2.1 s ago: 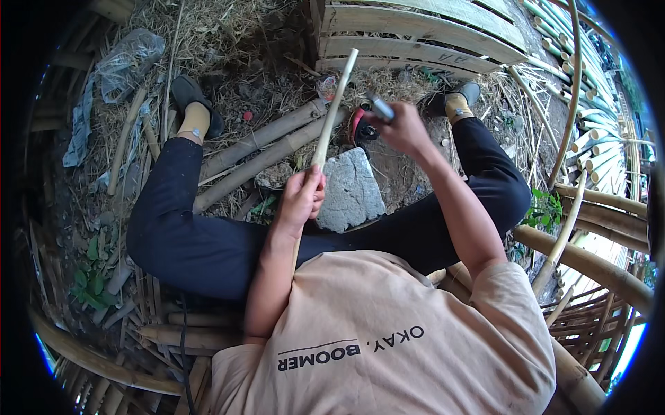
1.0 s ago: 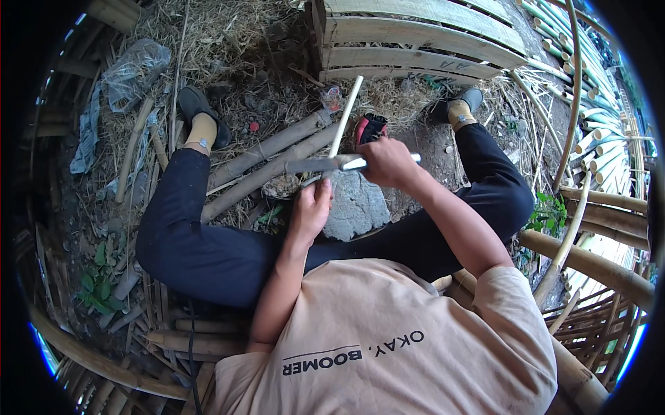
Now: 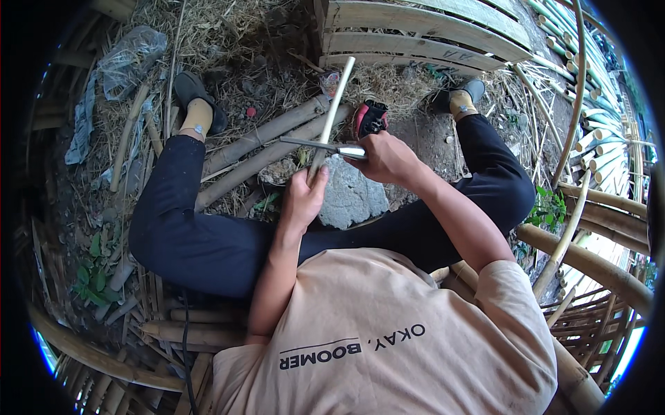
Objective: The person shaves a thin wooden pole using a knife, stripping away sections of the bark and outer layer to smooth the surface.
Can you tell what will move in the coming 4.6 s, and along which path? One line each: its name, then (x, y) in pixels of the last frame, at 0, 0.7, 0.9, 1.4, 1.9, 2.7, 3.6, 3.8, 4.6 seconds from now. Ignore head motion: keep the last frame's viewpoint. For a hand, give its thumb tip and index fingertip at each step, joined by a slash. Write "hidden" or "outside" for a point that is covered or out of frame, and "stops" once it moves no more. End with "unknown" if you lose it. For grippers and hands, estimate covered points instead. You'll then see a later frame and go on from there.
thin wooden pole: (318, 159) (321, 159) (319, 159) (327, 167) (322, 159) (331, 163) (329, 156) (336, 159) (354, 158)
large knife with metal handle: (343, 149) (366, 123) (349, 146) (401, 89) (402, 80) (376, 107) (381, 103) (379, 118) (489, 91)
left hand: (323, 166)/(320, 186) (322, 167)/(319, 185) (322, 168)/(318, 183) (331, 176)/(324, 187) (326, 168)/(326, 184) (333, 174)/(329, 188) (328, 171)/(331, 188) (336, 171)/(339, 188) (355, 175)/(354, 192)
right hand: (355, 160)/(366, 158) (377, 135)/(379, 132) (369, 154)/(374, 150) (401, 99)/(409, 100) (397, 96)/(406, 98) (384, 118)/(388, 113) (396, 111)/(403, 106) (394, 131)/(408, 121) (491, 73)/(493, 82)

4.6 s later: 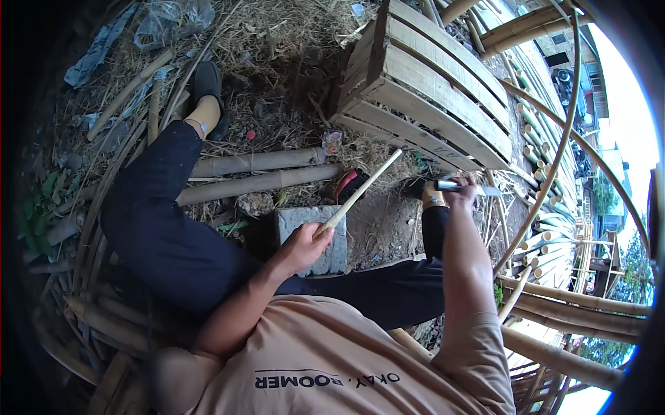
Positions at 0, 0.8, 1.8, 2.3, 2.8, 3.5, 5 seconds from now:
thin wooden pole: (338, 216) (317, 211) (326, 189) (326, 193) (334, 200) (326, 194) (358, 229)
large knife with metal handle: (461, 188) (356, 205) (344, 194) (343, 195) (350, 195) (344, 196) (423, 203)
left hand: (334, 231)/(328, 246) (321, 219)/(318, 235) (313, 193)/(318, 201) (311, 192)/(317, 203) (322, 201)/(327, 213) (313, 197)/(316, 209) (318, 208)/(308, 186)
right hand: (468, 173)/(467, 181) (345, 198)/(346, 205) (342, 207)/(351, 204) (345, 205)/(351, 206) (360, 201)/(359, 193) (354, 210)/(351, 205) (398, 198)/(377, 218)

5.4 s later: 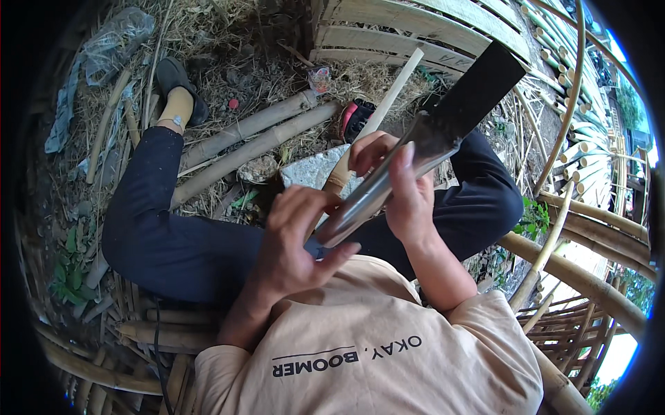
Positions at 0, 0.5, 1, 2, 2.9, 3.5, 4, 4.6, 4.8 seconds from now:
thin wooden pole: (337, 178) (337, 178) (335, 180) (355, 126) (352, 139) (323, 164) (317, 164) stops
large knife with metal handle: (428, 140) (225, 117) (139, 141) (158, 122) (244, 94) (279, 128) (271, 106) (260, 127) (277, 136)
left hand: (355, 234)/(336, 200) (299, 213)/(281, 169) (226, 184)/(201, 163) (218, 162)/(193, 141) (252, 135)/(239, 132) (274, 142)/(259, 139) (270, 135)/(257, 121) (269, 148)/(261, 135) (286, 149)/(277, 134)
right hand: (401, 146)/(361, 171) (368, 179)/(393, 122) (310, 206)/(314, 191) (348, 129)/(319, 123) (350, 118)/(335, 151) (306, 158)/(300, 193) (303, 159)/(296, 190) (293, 165)/(294, 193) (286, 169)/(304, 195)

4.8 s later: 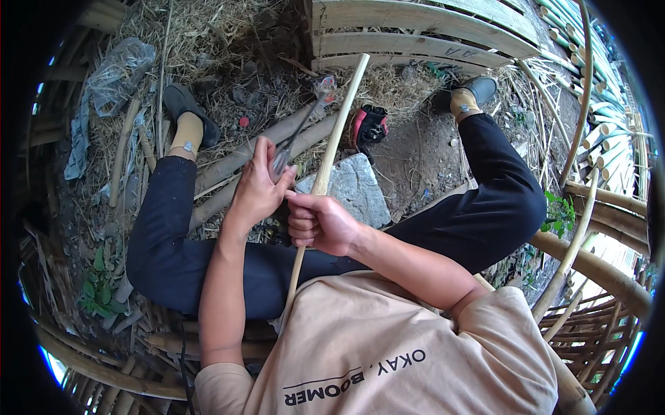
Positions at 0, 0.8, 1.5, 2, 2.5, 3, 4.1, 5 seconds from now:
thin wooden pole: (321, 185) (325, 198) (328, 192) (328, 196) (329, 199) (333, 191) (323, 203) (326, 189)
large knife with metal handle: (283, 156) (295, 164) (304, 156) (295, 118) (311, 128) (314, 117) (300, 146) (300, 157)
left hand: (292, 168)/(282, 153) (289, 153)/(279, 155) (299, 149)/(286, 149) (291, 119)/(281, 121) (305, 124)/(296, 117) (303, 108)/(294, 107) (301, 143)/(284, 140) (288, 145)/(276, 144)
right hand: (292, 189)/(313, 213) (285, 218)/(317, 232) (292, 207)/(323, 224) unknown

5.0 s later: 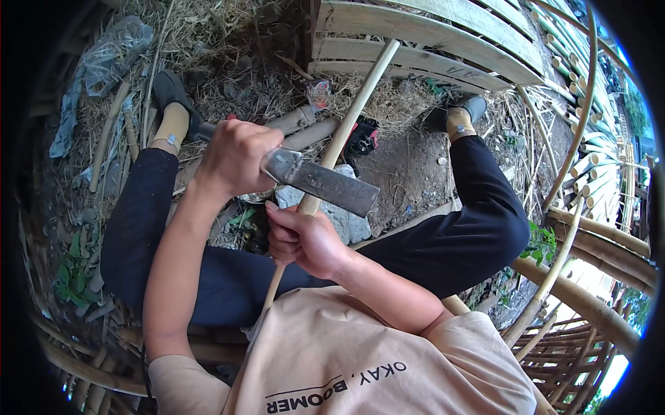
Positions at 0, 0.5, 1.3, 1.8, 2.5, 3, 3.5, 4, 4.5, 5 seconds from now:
thin wooden pole: (310, 204) (298, 217) (298, 223) (296, 208) (276, 216) (299, 201) (286, 221) (309, 196) (380, 238) (426, 184)
large knife with metal handle: (286, 167) (287, 90) (247, 56) (278, 185) (246, 117) (265, 161) (266, 108) (278, 130) (171, 122) (148, 170)
left hand: (274, 153)/(262, 151) (269, 86)/(258, 90) (253, 61)/(238, 70) (263, 185)/(255, 180) (231, 116)/(226, 117) (254, 158)/(246, 159) (249, 113)/(247, 112) (260, 134)/(255, 133) (189, 130)/(176, 157) (166, 169)/(160, 190)
right hand: (270, 202)/(300, 234) (257, 233)/(286, 257) (255, 238)/(285, 263) (265, 209)/(285, 221) (255, 226)/(260, 243) (273, 198)/(277, 222) (258, 227)/(281, 248) (283, 194)/(301, 214) (504, 93)/(508, 127) (595, 126)/(597, 140)

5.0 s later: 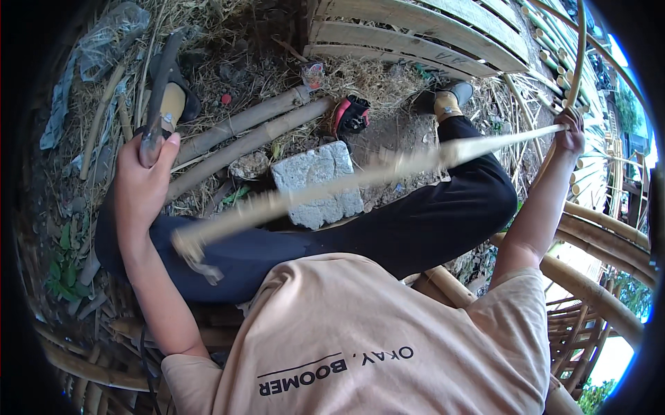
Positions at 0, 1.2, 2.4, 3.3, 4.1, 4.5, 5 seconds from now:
thin wooden pole: (416, 163) (453, 95) (436, 103) (433, 86) (441, 209) (387, 194) (364, 196)
large knife with metal handle: (153, 135) (147, 121) (149, 123) (105, 132) (47, 195) (173, 170) (260, 150)
left hand: (171, 134)/(162, 157) (173, 112)/(170, 130) (175, 111)/(172, 126) (130, 118)/(128, 126) (74, 161)/(78, 175) (199, 175)/(188, 189) (277, 158)/(259, 171)
right hand: (578, 110)/(579, 123) (550, 128)/(528, 119) (560, 124)/(528, 117) (616, 144)/(605, 140) (611, 138)/(607, 145) (533, 70)/(526, 83) (493, 71)/(474, 76)

